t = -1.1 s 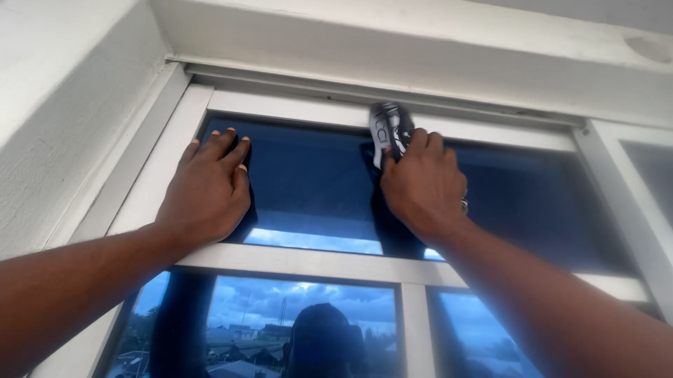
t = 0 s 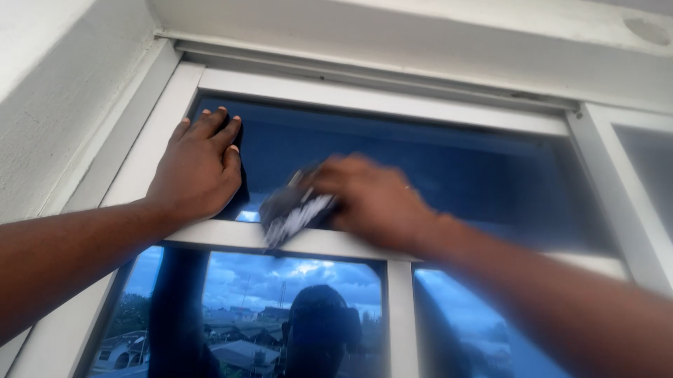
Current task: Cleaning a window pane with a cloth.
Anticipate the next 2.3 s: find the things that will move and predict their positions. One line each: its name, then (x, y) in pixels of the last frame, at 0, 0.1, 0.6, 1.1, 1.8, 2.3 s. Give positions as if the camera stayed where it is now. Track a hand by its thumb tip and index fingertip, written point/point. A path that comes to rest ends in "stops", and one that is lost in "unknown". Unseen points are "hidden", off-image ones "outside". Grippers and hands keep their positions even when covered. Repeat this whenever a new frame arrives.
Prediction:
black and white printed cloth: (297, 207) (359, 125) (416, 110) (366, 124) (378, 120) (402, 118)
right hand: (328, 209)/(310, 183) (385, 147)/(386, 120) (408, 133)/(422, 127) (373, 153)/(382, 137) (377, 149)/(376, 133) (401, 134)/(419, 129)

